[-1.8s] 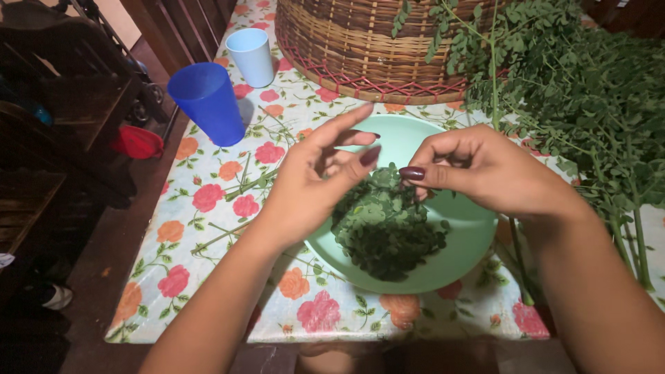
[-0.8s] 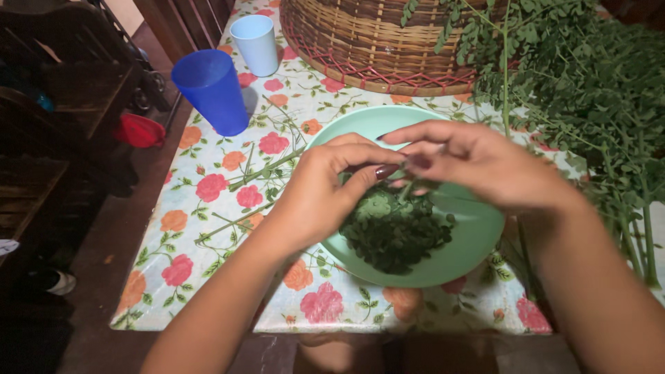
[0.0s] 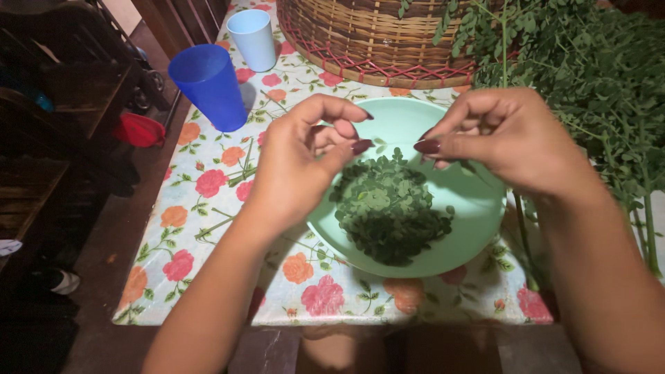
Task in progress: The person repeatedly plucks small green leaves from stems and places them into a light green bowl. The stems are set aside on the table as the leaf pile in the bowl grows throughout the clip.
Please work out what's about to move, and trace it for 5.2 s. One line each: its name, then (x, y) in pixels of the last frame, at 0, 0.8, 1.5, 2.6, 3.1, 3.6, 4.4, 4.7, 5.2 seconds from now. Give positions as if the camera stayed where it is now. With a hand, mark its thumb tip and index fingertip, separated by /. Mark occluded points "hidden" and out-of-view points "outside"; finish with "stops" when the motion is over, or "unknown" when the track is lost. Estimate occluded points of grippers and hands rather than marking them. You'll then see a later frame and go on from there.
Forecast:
long leafy moringa branch: (505, 75) (505, 75) (505, 75) (511, 91) (504, 55) (582, 36) (591, 91) (530, 86) (530, 86)
small thin moringa sprig: (418, 152) (439, 135) (405, 174) hidden hidden hidden hidden hidden hidden
leafy moringa sprig with slender stalk: hidden hidden hidden hidden (403, 4) (465, 15) (455, 77) (416, 93) (427, 92)
left hand: (352, 150)/(358, 120) (337, 126)/(347, 123) (391, 173)/(389, 167) (52, 68)/(67, 52) (329, 68)/(325, 19) outside (430, 52)/(433, 43) (389, 70)/(396, 67) (397, 73)/(400, 70)
right hand: (436, 148)/(432, 141) (455, 126)/(454, 120) (421, 167)/(418, 164) (509, 72)/(520, 53) (497, 68)/(484, 48) (545, 36)/(511, 41) (566, 52)/(574, 65) (515, 75)/(516, 46) (465, 104)/(468, 100)

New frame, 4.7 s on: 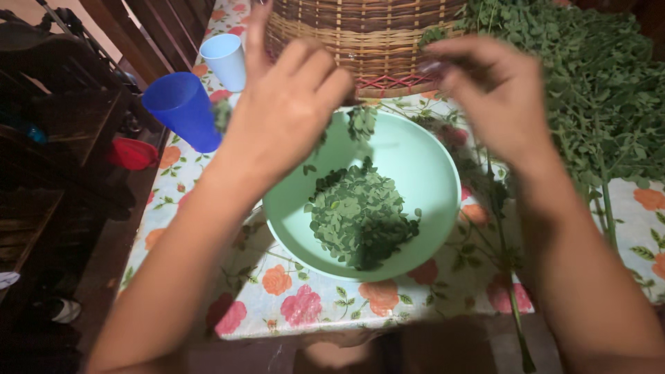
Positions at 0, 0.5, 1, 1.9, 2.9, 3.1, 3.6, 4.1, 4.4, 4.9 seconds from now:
leafy moringa sprig with slender stalk: (351, 109) (362, 107) (349, 126) (306, 164) (276, 159) (273, 161) (295, 167) (284, 165) (277, 154) (293, 160)
left hand: (324, 90)/(330, 87) (330, 93)/(331, 89) (315, 132)/(311, 124) (319, 174)/(327, 177) (319, 163)/(320, 155) (313, 168)/(314, 160) (329, 175)/(335, 174) (318, 180)/(323, 180) (311, 155)/(318, 152) (327, 164)/(334, 163)
right hand: (443, 86)/(442, 60) (401, 115)/(403, 111) (391, 107)/(389, 104) (342, 170)/(325, 160) (351, 150)/(348, 151) (359, 142)/(355, 142) (355, 149)/(351, 153) (379, 123)/(373, 123) (375, 128)/(371, 128) (356, 144)/(352, 146)

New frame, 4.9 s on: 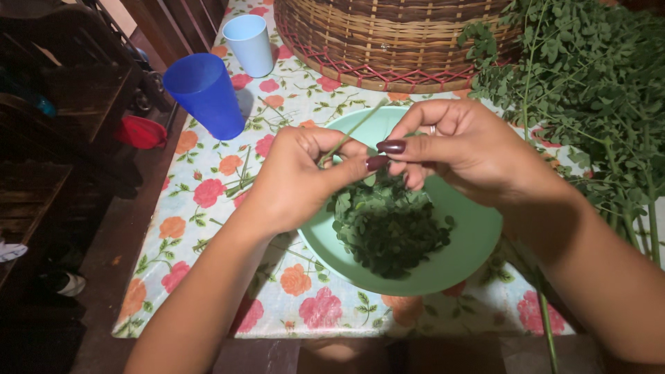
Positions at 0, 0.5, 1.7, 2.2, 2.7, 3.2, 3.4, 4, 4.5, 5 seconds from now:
leafy moringa sprig with slender stalk: (330, 156) (310, 149) (340, 166) (335, 162) (338, 167) (372, 181) (388, 169) (368, 143) (382, 158) (387, 163)
left hand: (369, 164)/(376, 163) (347, 158)/(348, 159) (381, 180)/(386, 173) (378, 180)/(376, 150) (378, 174)/(379, 167) (412, 203)/(378, 182) (387, 176)/(379, 168) (356, 151)/(360, 143) (372, 163)/(371, 153) (376, 166)/(375, 149)
right hand: (401, 143)/(395, 145) (433, 141)/(414, 120) (413, 156)/(409, 157) (475, 108)/(470, 105) (442, 139)/(435, 137) (440, 163)/(418, 134) (422, 171)/(403, 154) (441, 134)/(435, 122) (408, 173)/(402, 152) (413, 173)/(412, 160)

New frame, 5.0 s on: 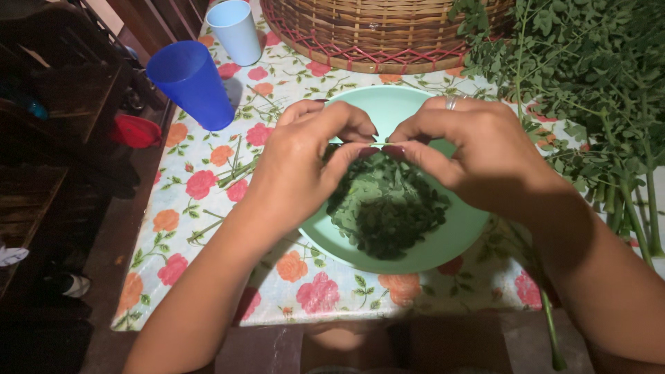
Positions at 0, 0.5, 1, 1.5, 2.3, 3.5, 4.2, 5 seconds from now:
leafy moringa sprig with slender stalk: (374, 144) (377, 138) (403, 121) (380, 133) (374, 158) (337, 139) (342, 152) (338, 142)
left hand: (363, 148)/(360, 130) (361, 139)/(360, 119) (332, 126)/(336, 91) (385, 163)/(384, 163) (373, 181)/(366, 167) (360, 152)/(365, 139) (372, 175)/(374, 173) (373, 156)/(378, 149)
right hand: (400, 154)/(399, 140) (408, 140)/(415, 125) (427, 99)/(425, 93) (413, 105)/(417, 99) (390, 166)/(377, 156) (403, 135)/(401, 132) (408, 146)/(401, 145) (414, 136)/(409, 137)

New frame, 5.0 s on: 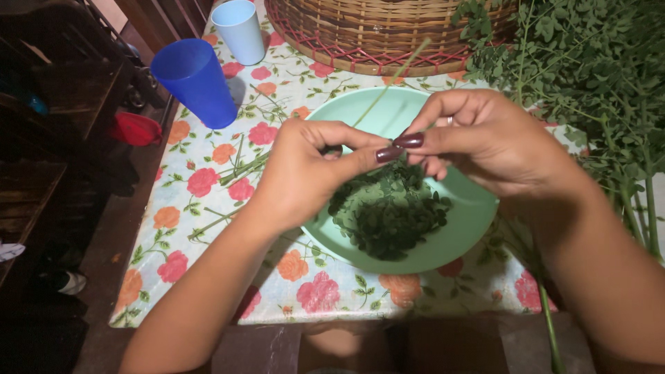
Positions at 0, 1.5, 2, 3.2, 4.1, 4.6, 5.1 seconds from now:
leafy moringa sprig with slender stalk: (345, 140) (299, 129) (222, 86) (327, 129) (368, 144) (361, 115) (387, 133)
left hand: (381, 155)/(385, 148) (338, 129)/(340, 124) (252, 96)/(239, 90) (357, 146)/(361, 136) (381, 169)/(387, 159) (346, 120)/(354, 107) (369, 142)/(373, 128)
right hand: (421, 136)/(416, 137) (453, 104)/(449, 98) (429, 128)/(427, 123) (414, 124)/(395, 117) (460, 95)/(452, 48) (444, 99)/(449, 98) (405, 141)/(405, 121)

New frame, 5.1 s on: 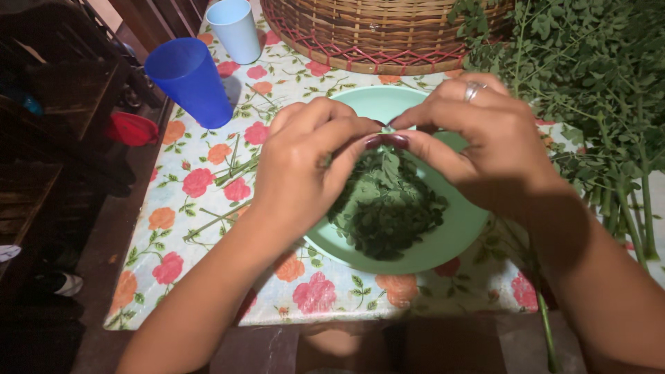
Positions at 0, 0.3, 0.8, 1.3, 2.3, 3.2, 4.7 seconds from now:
leafy moringa sprig with slender stalk: (382, 135) (385, 143) (385, 133) (348, 151) (336, 145) (331, 150) (350, 170)
left hand: (364, 144)/(369, 130) (359, 139)/(362, 132) (369, 145)/(321, 130) (379, 175)/(338, 161) (365, 153)/(318, 140) (363, 151)/(312, 137) (376, 199)/(335, 170)
right hand: (401, 143)/(400, 123) (402, 151)/(409, 136) (431, 101)/(430, 98) (426, 135)/(402, 93) (406, 153)/(397, 148) (418, 139)/(412, 138) (419, 177)/(408, 176)

